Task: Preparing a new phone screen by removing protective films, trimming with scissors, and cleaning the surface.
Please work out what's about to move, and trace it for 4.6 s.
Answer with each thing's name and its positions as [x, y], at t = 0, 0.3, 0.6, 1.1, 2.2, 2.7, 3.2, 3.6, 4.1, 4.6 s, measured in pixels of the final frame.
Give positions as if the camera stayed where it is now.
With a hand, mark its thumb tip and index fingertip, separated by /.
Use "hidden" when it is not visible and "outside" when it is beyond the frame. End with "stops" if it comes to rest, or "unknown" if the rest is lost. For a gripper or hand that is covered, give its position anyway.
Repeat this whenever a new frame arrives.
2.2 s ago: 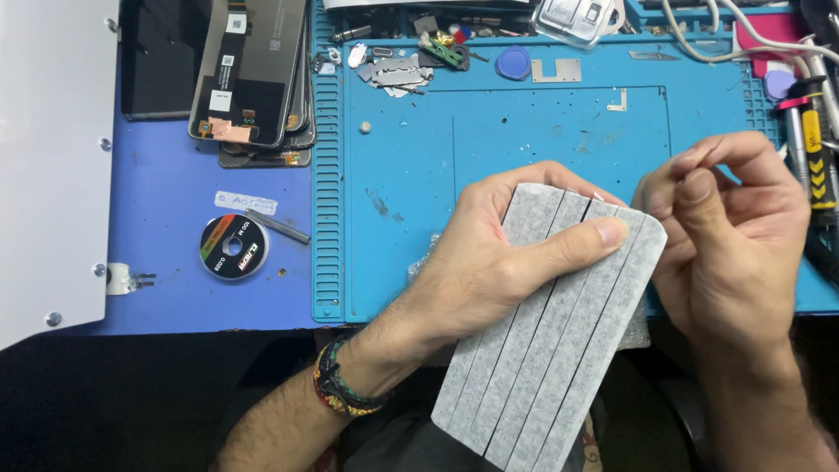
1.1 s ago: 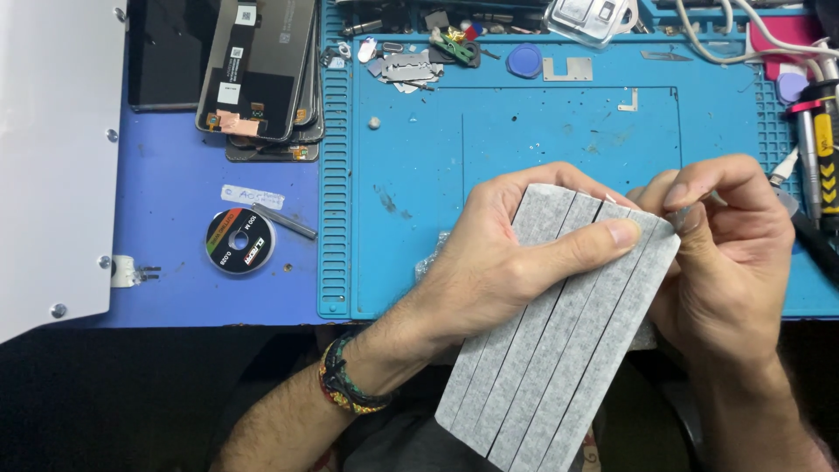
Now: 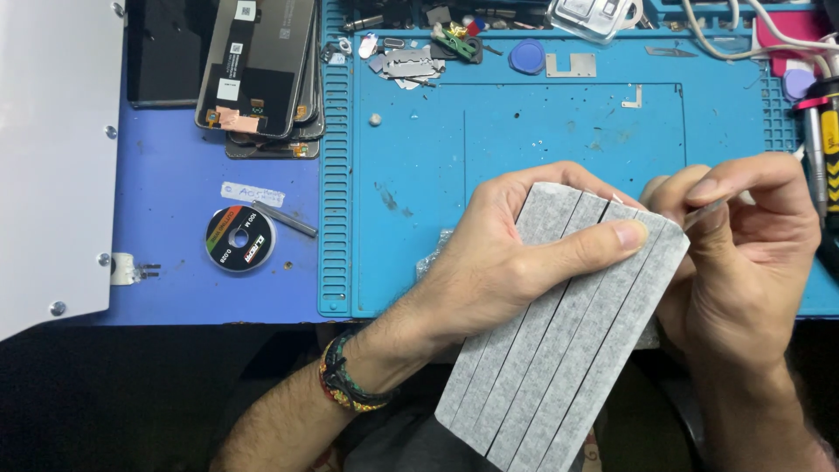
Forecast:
razor blade with yellow taped edge: [705, 211] [705, 215] [726, 215] [721, 207] [733, 215] [710, 237] [712, 243] [702, 237] [687, 271] [703, 236]
left hand: [637, 230]/[628, 226] [633, 228]/[628, 223] [634, 230]/[628, 228] [637, 235]/[635, 229] [636, 233]/[629, 230] [635, 237]/[633, 231] [623, 221]/[617, 219] [628, 225]/[622, 221] [622, 226]/[620, 220] [626, 218]/[620, 215]
right hand: [701, 208]/[710, 202] [701, 212]/[712, 207] [705, 216]/[721, 210] [733, 206]/[736, 194] [755, 213]/[746, 204] [712, 228]/[716, 226] [735, 221]/[735, 231] [708, 228]/[722, 218] [688, 227]/[687, 256] [713, 226]/[722, 221]

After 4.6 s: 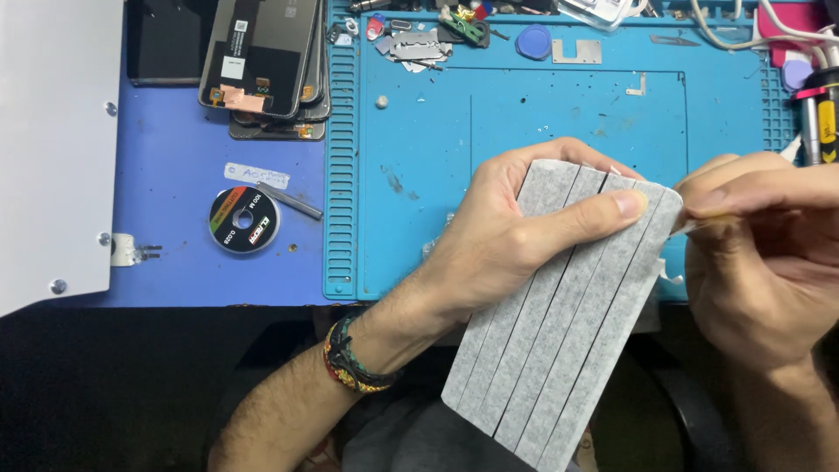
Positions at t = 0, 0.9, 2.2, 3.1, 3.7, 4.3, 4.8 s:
razor blade with yellow taped edge: [704, 223] [722, 210] [738, 226] [679, 254] [706, 250] [643, 293] [674, 291]
trimmed strip of masking tape: [669, 275] [663, 266] [661, 263] [665, 275] [654, 278] [645, 309] [651, 299]
left hand: [634, 201]/[626, 200] [628, 186]/[625, 186] [619, 188]/[612, 188] [618, 195]/[621, 192] [619, 193]/[621, 189] [612, 186]/[619, 186] [613, 187]/[618, 186]
right hand: [715, 213]/[723, 208] [736, 200]/[746, 194] [726, 208]/[740, 210] [673, 224]/[678, 242] [686, 218]/[699, 235] [641, 250]/[640, 274] [675, 253]/[665, 272]

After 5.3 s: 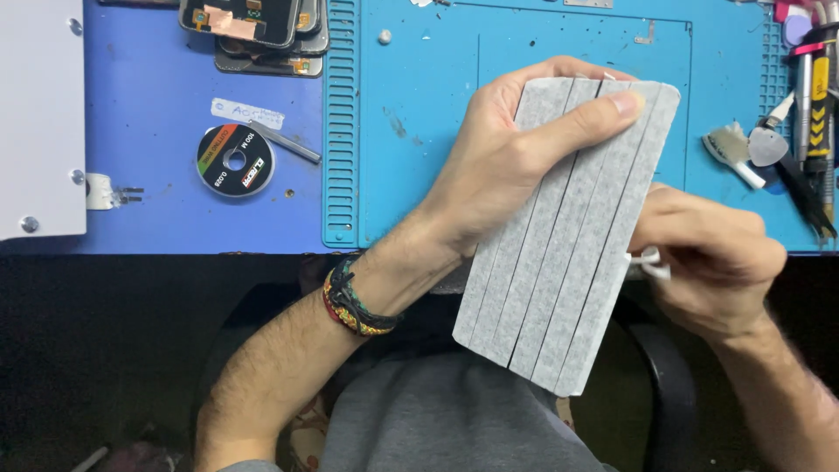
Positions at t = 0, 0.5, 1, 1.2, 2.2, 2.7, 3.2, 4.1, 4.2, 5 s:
phone screen covered in masking tape strips: [566, 233] [574, 235] [614, 161] [614, 156] [617, 160] [617, 159] [614, 154] stops
razor blade with yellow taped edge: [702, 212] [732, 183] [821, 48] outside [697, 178] [679, 186] [708, 175] [691, 200] [736, 187] [732, 194]
trimmed strip of masking tape: [649, 264] [650, 266] [681, 188] [680, 180] [672, 188] hidden hidden hidden hidden hidden
left hand: [632, 111]/[625, 114] [634, 114]/[638, 113] [658, 134]/[653, 89] [654, 129]/[645, 83] [653, 137]/[642, 89] [655, 135]/[642, 84] [654, 128]/[645, 84] [651, 130]/[640, 90] stops
right hand: [638, 238]/[637, 238] [720, 172]/[736, 162] [785, 63]/[816, 51] outside [701, 139]/[702, 158] [683, 149]/[681, 170] [691, 154]/[711, 160] [684, 166]/[694, 183] [704, 155]/[720, 174] [709, 165]/[719, 183]

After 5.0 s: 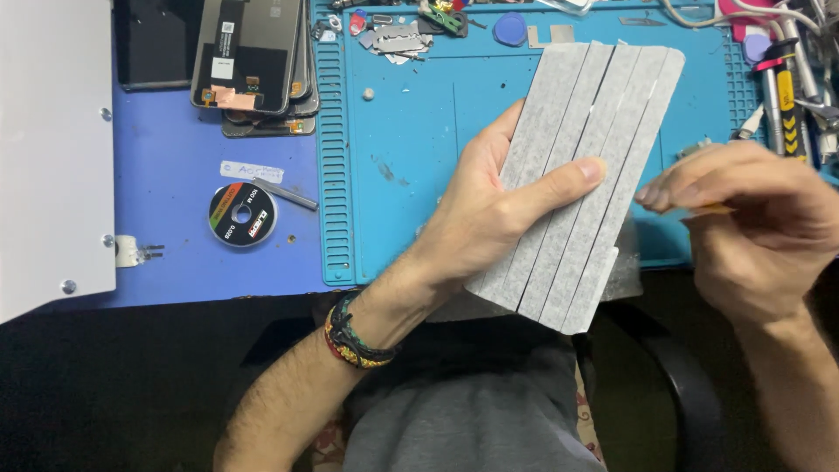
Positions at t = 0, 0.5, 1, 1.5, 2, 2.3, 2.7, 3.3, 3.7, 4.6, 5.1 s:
phone screen covered in masking tape strips: [575, 185] [574, 187] [573, 181] [567, 175] [572, 170] [573, 171] [568, 167] [565, 168] [563, 168] [569, 173] [557, 138]
razor blade with yellow taped edge: [697, 211] [643, 242] [684, 229] [621, 254] [626, 277] [666, 254] [621, 284] [623, 284] [656, 285] [751, 200] [591, 266]
left hand: [594, 168]/[593, 126] [594, 165]/[588, 123] [593, 164]/[589, 121] [587, 157]/[584, 118] [586, 155]/[582, 119] [586, 156]/[583, 120] [581, 153]/[579, 119] [578, 153]/[575, 119] [579, 154]/[576, 123] [575, 156]/[570, 121] [523, 125]/[523, 83]
right hand: [674, 185]/[683, 203] [647, 195]/[641, 223] [660, 199]/[662, 216] [630, 225]/[628, 235] [641, 235]/[623, 251] [659, 232]/[659, 239] [632, 237]/[618, 260] [634, 239]/[621, 259] [663, 253]/[645, 264] [760, 207]/[727, 242] [520, 338]/[571, 268]

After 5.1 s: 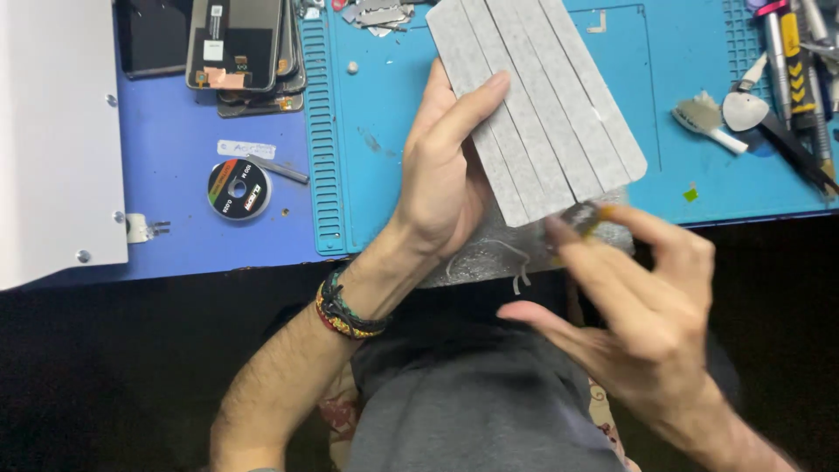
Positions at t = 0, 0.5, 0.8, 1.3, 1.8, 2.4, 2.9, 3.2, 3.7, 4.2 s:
phone screen covered in masking tape strips: [535, 94] [503, 44] [394, 236] [483, 199] [509, 208] [502, 202] stops
razor blade with yellow taped edge: [574, 223] [556, 206] [695, 184] [583, 240] [753, 220] [640, 206] [659, 171] [613, 254] [644, 313] [636, 314]
bubble wrap sleeve: [522, 223] [522, 223] [552, 211] [534, 211] stops
trimmed strip of masking tape: [514, 266] [514, 266] [658, 276] [590, 317] [744, 279] [692, 239] [627, 188] [659, 261] [680, 356] hidden
left hand: [497, 83]/[499, 42] [480, 62]/[463, 5] [405, 226]/[383, 127] [488, 190]/[462, 96] [521, 189]/[525, 104] [690, 282]/[695, 151] [601, 220]/[613, 184] [623, 287]/[649, 275] [655, 363]/[659, 368] [678, 365]/[719, 343]
right hand: [507, 300]/[555, 226] [526, 248]/[528, 231] [653, 219]/[667, 199] [571, 287]/[569, 269] [723, 249]/[728, 243] [608, 270]/[611, 225] [609, 225]/[633, 193] [642, 292]/[643, 272] [672, 390]/[646, 351] [647, 362]/[639, 354]

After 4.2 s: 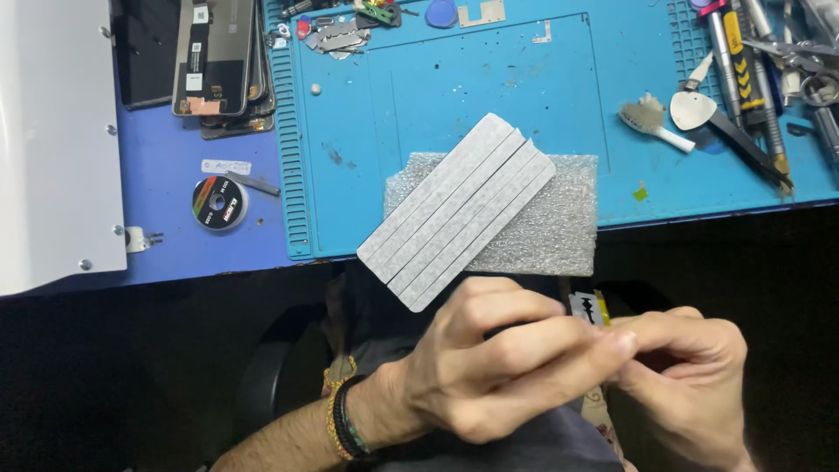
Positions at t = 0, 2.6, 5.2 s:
phone screen covered in masking tape strips: [456, 212] [456, 212] [463, 186]
metal scissors: [791, 58] [791, 58] [771, 182]
left hand: [592, 356]/[623, 335] [541, 242]/[470, 118] [496, 135]/[520, 118]
right hand: [597, 357]/[593, 350] [830, 313]/outside [716, 243]/[752, 168]

